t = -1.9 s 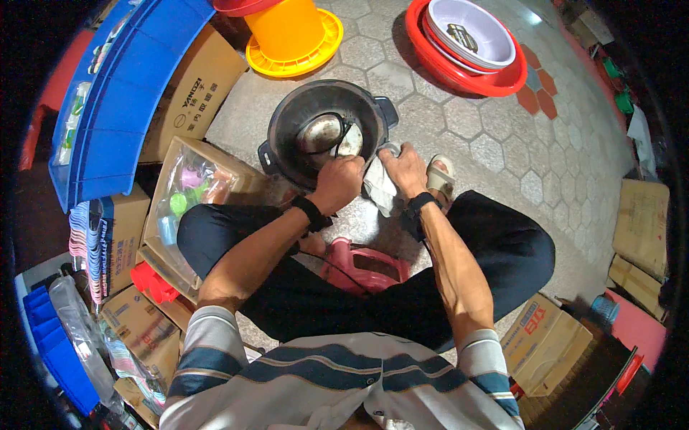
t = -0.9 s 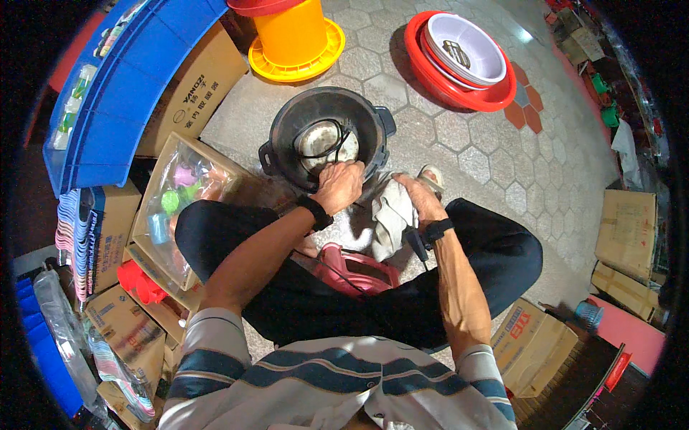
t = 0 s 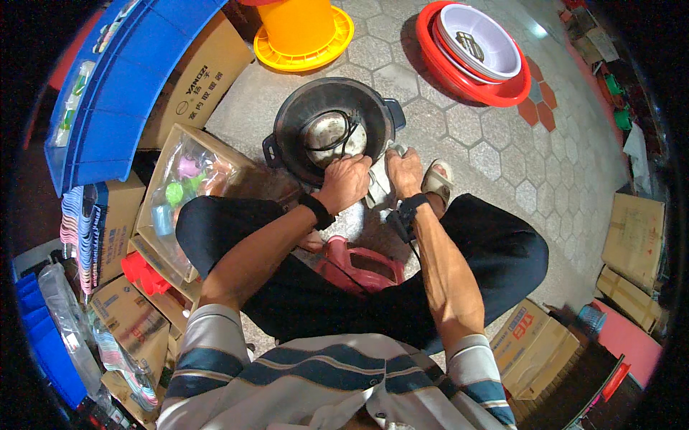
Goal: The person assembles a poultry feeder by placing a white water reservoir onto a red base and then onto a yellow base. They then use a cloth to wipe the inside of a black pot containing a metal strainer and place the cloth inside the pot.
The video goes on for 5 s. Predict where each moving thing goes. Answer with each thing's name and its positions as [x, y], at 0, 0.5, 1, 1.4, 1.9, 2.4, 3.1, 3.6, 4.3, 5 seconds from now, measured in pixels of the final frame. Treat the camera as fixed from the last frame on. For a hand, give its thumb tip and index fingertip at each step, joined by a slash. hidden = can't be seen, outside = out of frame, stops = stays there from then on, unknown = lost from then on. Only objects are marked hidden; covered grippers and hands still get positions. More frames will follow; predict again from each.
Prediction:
white cleaning cloth: [380, 181] [377, 183] [383, 188] [391, 197] [386, 186] [396, 187] [394, 187] [380, 188] [414, 210] [395, 119]
right hand: [391, 150]/[402, 157] [392, 153]/[394, 157] [394, 160]/[392, 156] [398, 165]/[402, 171] [387, 150]/[403, 150] [393, 149]/[393, 149] [400, 155]/[407, 161] [391, 150]/[407, 156] [417, 172]/[417, 179] [402, 135]/[398, 113]

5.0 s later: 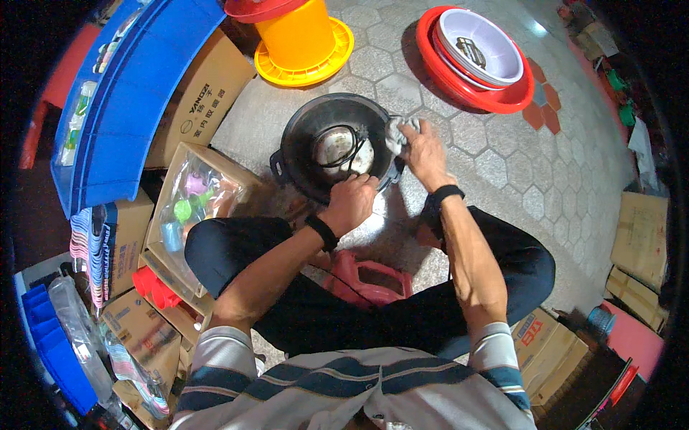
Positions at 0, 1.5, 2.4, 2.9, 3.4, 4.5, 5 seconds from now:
white cleaning cloth: [398, 133] [407, 175] [402, 166] [399, 160] [398, 161] [421, 167] [407, 165]
right hand: [406, 150]/[401, 127] [410, 152]/[412, 146] [402, 142]/[409, 130] [399, 134]/[405, 121] [395, 127]/[408, 127] [429, 135]/[439, 141] [402, 134]/[410, 127]

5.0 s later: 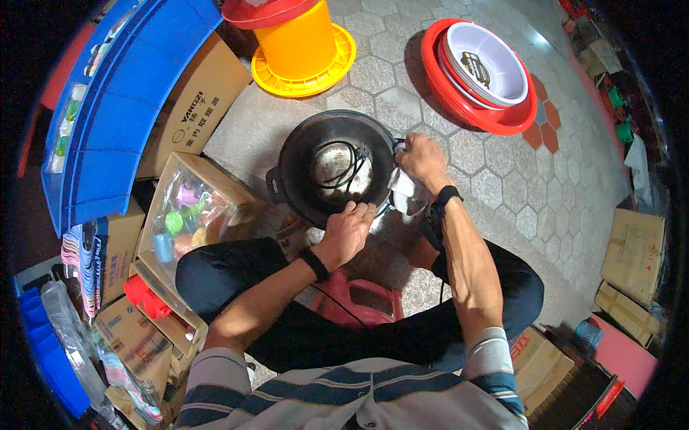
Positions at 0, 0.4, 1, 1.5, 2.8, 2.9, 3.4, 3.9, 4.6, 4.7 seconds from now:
white cleaning cloth: [404, 188] [398, 183] [412, 184] [408, 196] [396, 236] [407, 242] [389, 226] stops
right hand: [401, 157]/[409, 148] [400, 150]/[410, 146] [411, 155]/[420, 150] [413, 161]/[420, 164] [402, 206]/[411, 209] [409, 209]/[419, 210] [399, 193]/[414, 192] [398, 202]/[404, 189] [403, 187]/[417, 189] [403, 186]/[418, 189]

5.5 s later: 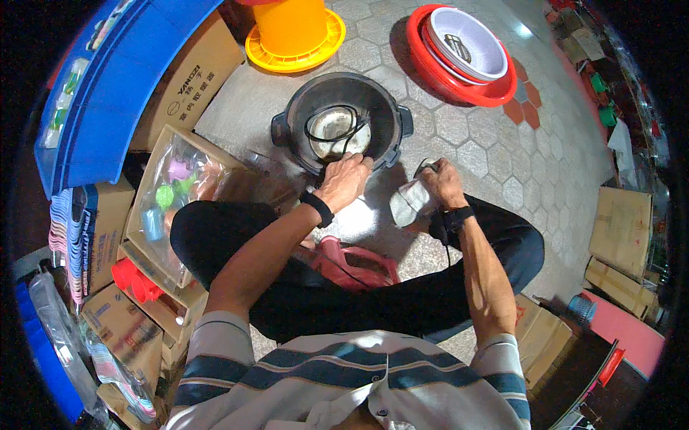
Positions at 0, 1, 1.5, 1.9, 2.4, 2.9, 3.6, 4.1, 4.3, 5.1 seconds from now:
black electric cooker pot: [342, 125] [343, 126] [342, 129] [341, 129] [342, 127] [355, 130] [354, 139] stops
white cleaning cloth: [410, 201] [370, 184] [365, 191] [358, 219] [352, 216] [392, 204] [359, 223] [331, 202] [336, 201] [361, 186]
left hand: [366, 171]/[364, 167] [295, 146]/[273, 134] [306, 147]/[303, 156] [308, 144]/[305, 155] [312, 144]/[308, 154] [349, 161]/[346, 177] [364, 208]/[367, 197] [336, 187]/[334, 181] [337, 181]/[333, 174] [335, 199]/[334, 181]
right hand: [424, 170]/[434, 170] [384, 159]/[395, 156] [376, 167]/[383, 162] [362, 192]/[365, 186] [356, 187]/[356, 181] [408, 175]/[411, 172] [368, 192]/[364, 188] [351, 186]/[346, 192] [352, 178]/[341, 183] [397, 169]/[372, 165]

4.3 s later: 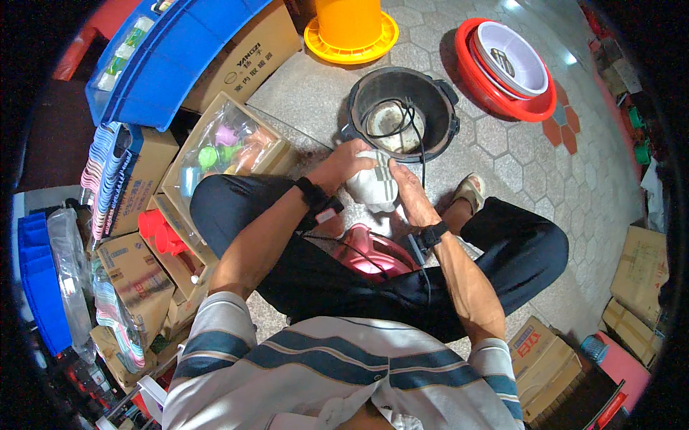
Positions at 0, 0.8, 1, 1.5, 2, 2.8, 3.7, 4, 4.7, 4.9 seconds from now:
white cleaning cloth: [374, 182] [399, 170] [385, 165] [366, 182] [366, 172] [368, 200] [382, 185] [389, 201] [405, 198] [392, 195]
left hand: [377, 162]/[374, 157] [373, 175]/[374, 162] [361, 144]/[366, 145] [355, 149]/[347, 143] [359, 137]/[342, 141] [373, 198]/[379, 190] [372, 157]/[377, 169] [390, 175]/[391, 183] [404, 177]/[401, 169] [394, 175]/[396, 168]
right hand: [391, 162]/[380, 167] [434, 158]/[412, 153] [417, 170]/[405, 163] [387, 195]/[384, 181] [375, 188]/[378, 174] [376, 192]/[368, 192] [417, 161]/[402, 170] [419, 162]/[398, 167] [431, 159]/[410, 163] [427, 162]/[412, 168]

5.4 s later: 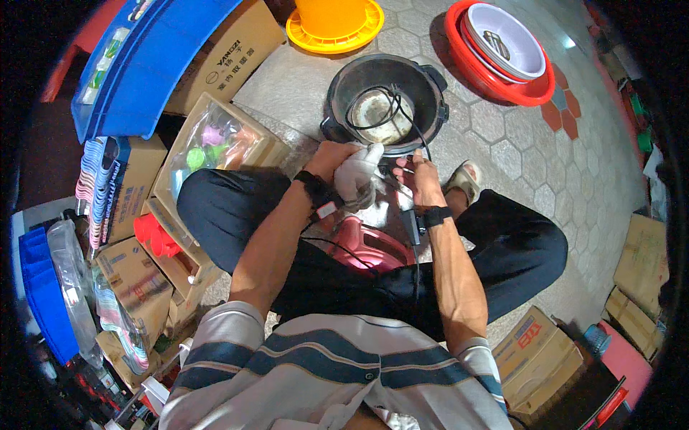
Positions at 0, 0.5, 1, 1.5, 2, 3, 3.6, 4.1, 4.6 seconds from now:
black electric cooker pot: [385, 104] [387, 105] [386, 104] [387, 104] [386, 105] [394, 103] [395, 102] stops
white cleaning cloth: [358, 175] [323, 156] [368, 182] [341, 154] [347, 169] [356, 169] [348, 170] [364, 172] [346, 151]
left hand: [356, 149]/[360, 151] [324, 138]/[325, 138] [366, 159]/[368, 156] [334, 127]/[321, 129] [345, 140]/[329, 137] [353, 145]/[338, 148] [337, 141]/[334, 140] [363, 148]/[341, 140] [349, 127]/[346, 125]
right hand: [418, 150]/[405, 157] [404, 146]/[388, 160] [387, 144]/[371, 157] [387, 146]/[371, 160] [383, 146]/[367, 160] [393, 143]/[383, 158] [397, 143]/[383, 159] [402, 142]/[390, 158] [405, 143]/[391, 159]

